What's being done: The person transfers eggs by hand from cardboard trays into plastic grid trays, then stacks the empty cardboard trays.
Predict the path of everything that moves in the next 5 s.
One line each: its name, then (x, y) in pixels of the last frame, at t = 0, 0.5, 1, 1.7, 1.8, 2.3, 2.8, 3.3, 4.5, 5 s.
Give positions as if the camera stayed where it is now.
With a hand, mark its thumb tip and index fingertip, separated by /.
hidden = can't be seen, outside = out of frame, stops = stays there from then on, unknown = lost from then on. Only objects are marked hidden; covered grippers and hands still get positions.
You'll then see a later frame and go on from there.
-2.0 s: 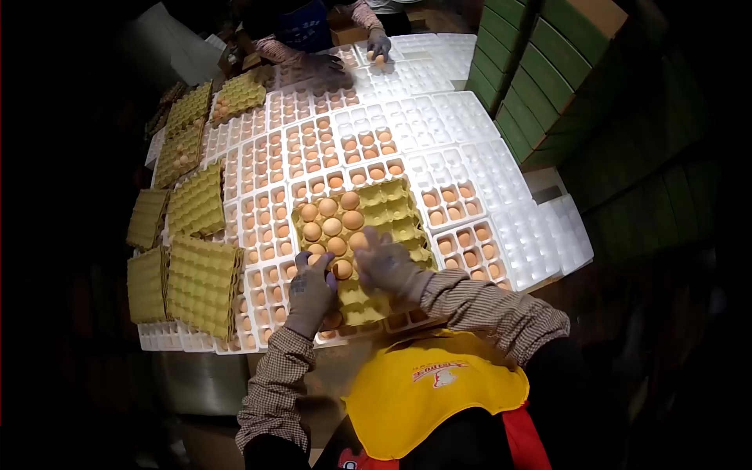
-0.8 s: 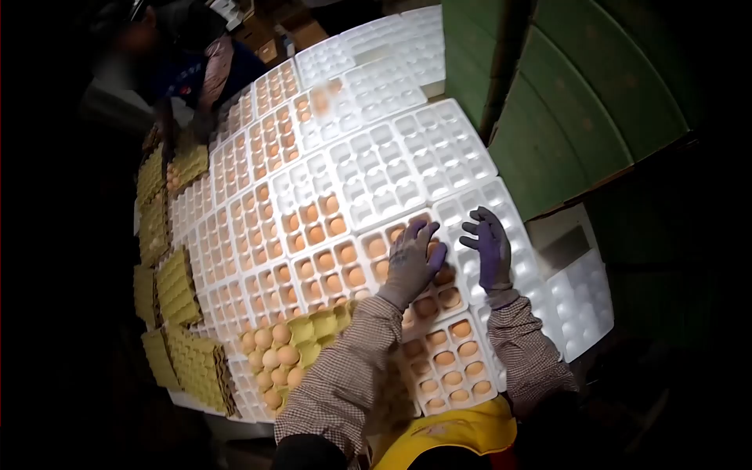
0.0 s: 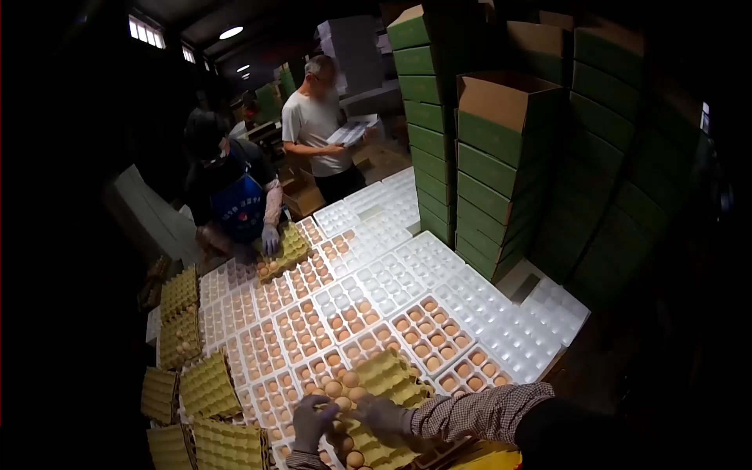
handful of brown eggs: (328, 408) (322, 383) (318, 373) (456, 300) (455, 300) (449, 295) stops
handful of brown eggs: (356, 399) (347, 382) (339, 362) (456, 283) (459, 288) (465, 279) stops
handful of brown eggs: hidden hidden hidden hidden hidden (373, 388) (350, 422) (330, 448) (476, 321) (472, 317)
handful of brown eggs: hidden hidden hidden hidden hidden (352, 365) (320, 406) (321, 411) (482, 308) (488, 300)
left hand: (331, 410)/(323, 404) (326, 389)/(319, 386) (327, 376)/(318, 372) (454, 303)/(452, 292) (453, 306)/(454, 294) (485, 277)/(476, 273) (336, 416)/(313, 424) (339, 439)/(320, 448) (481, 319)/(475, 318) (508, 290)/(504, 281)
right hand: (365, 426)/(350, 415) (349, 404)/(340, 394) (342, 374)/(341, 363) (463, 283)/(457, 283) (463, 287)/(455, 287) (500, 262)/(495, 256) (325, 400)/(304, 401) (324, 418)/(321, 404) (490, 304)/(481, 306) (529, 278)/(522, 276)

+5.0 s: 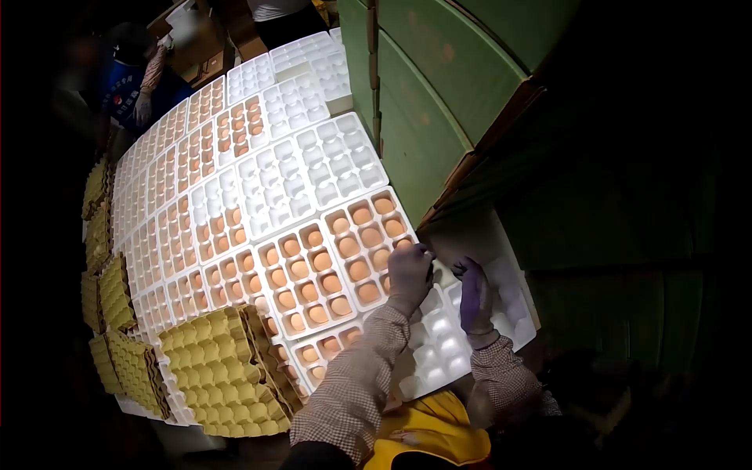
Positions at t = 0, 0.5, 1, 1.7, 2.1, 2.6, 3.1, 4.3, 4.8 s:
yellow-green cardboard egg tray: (221, 374) (220, 377) (120, 375) (131, 363) stops
handful of brown eggs: hidden hidden (240, 420) (278, 399) (239, 399) (312, 362) (419, 334) (389, 322) hidden
handful of brown eggs: hidden hidden (218, 418) (248, 412) (240, 393) (231, 374) (288, 373) hidden hidden
left hand: (432, 267)/(433, 250) (239, 429)/(223, 413) (140, 397)/(123, 388) (252, 426)/(245, 411) (249, 411)/(245, 399) (246, 391)/(236, 375) (315, 398)/(301, 379) (199, 378)/(184, 359) unknown
right hand: (468, 274)/(460, 262) (258, 419)/(270, 380) (266, 436)/(259, 419) (277, 401)/(275, 390) (248, 408)/(240, 395) (308, 383)/(319, 351) (422, 349)/(419, 335) (377, 342)/(402, 324) unknown

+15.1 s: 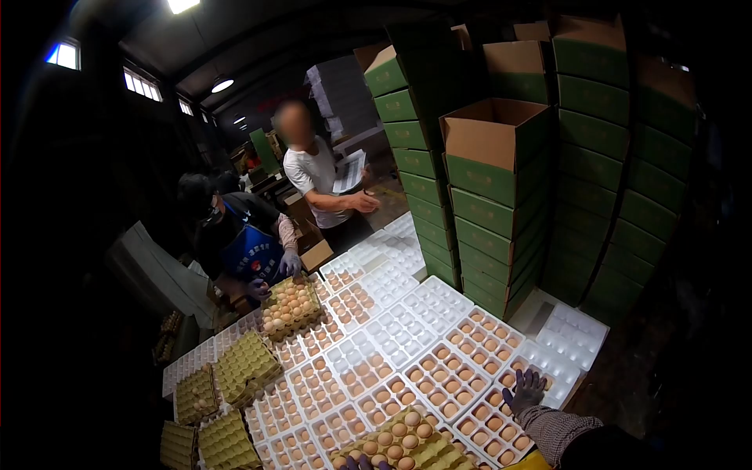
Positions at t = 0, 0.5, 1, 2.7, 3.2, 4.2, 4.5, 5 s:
handful of brown eggs: hidden hidden hidden (432, 462) (408, 445) (492, 453) (530, 432) (565, 380)
handful of brown eggs: hidden hidden hidden outside outside outside outside (544, 399)
right hand: (505, 392)/(521, 371) (504, 391)/(520, 371) (505, 391)/(520, 371) (422, 464)/(421, 460) (409, 460)/(404, 453) (496, 442)/(480, 448) (536, 422)/(521, 427) (562, 391)/(563, 379)

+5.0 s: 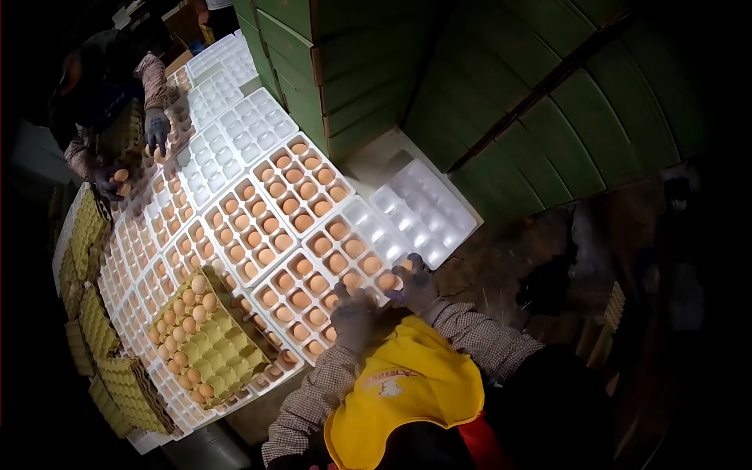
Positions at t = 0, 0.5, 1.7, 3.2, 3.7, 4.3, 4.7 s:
handful of brown eggs: (397, 275) (381, 226) hidden hidden hidden hidden hidden
handful of brown eggs: (358, 296) (358, 220) hidden hidden hidden hidden hidden
handful of brown eggs: hidden hidden (194, 314) (443, 230) (418, 230) stops
handful of brown eggs: hidden hidden (183, 313) (428, 243) (409, 229) stops
left hand: (380, 307)/(365, 293) (377, 236)/(367, 207) (193, 327)/(188, 320) (440, 252)/(435, 236) (391, 239)/(381, 222) (180, 373)/(174, 364) (158, 352)/(154, 342)
right hand: (390, 288)/(395, 273) (385, 242)/(382, 224) (209, 319)/(196, 310) (449, 237)/(439, 232) (412, 196)/(407, 183) (231, 279)/(233, 269) (181, 339)/(172, 331)

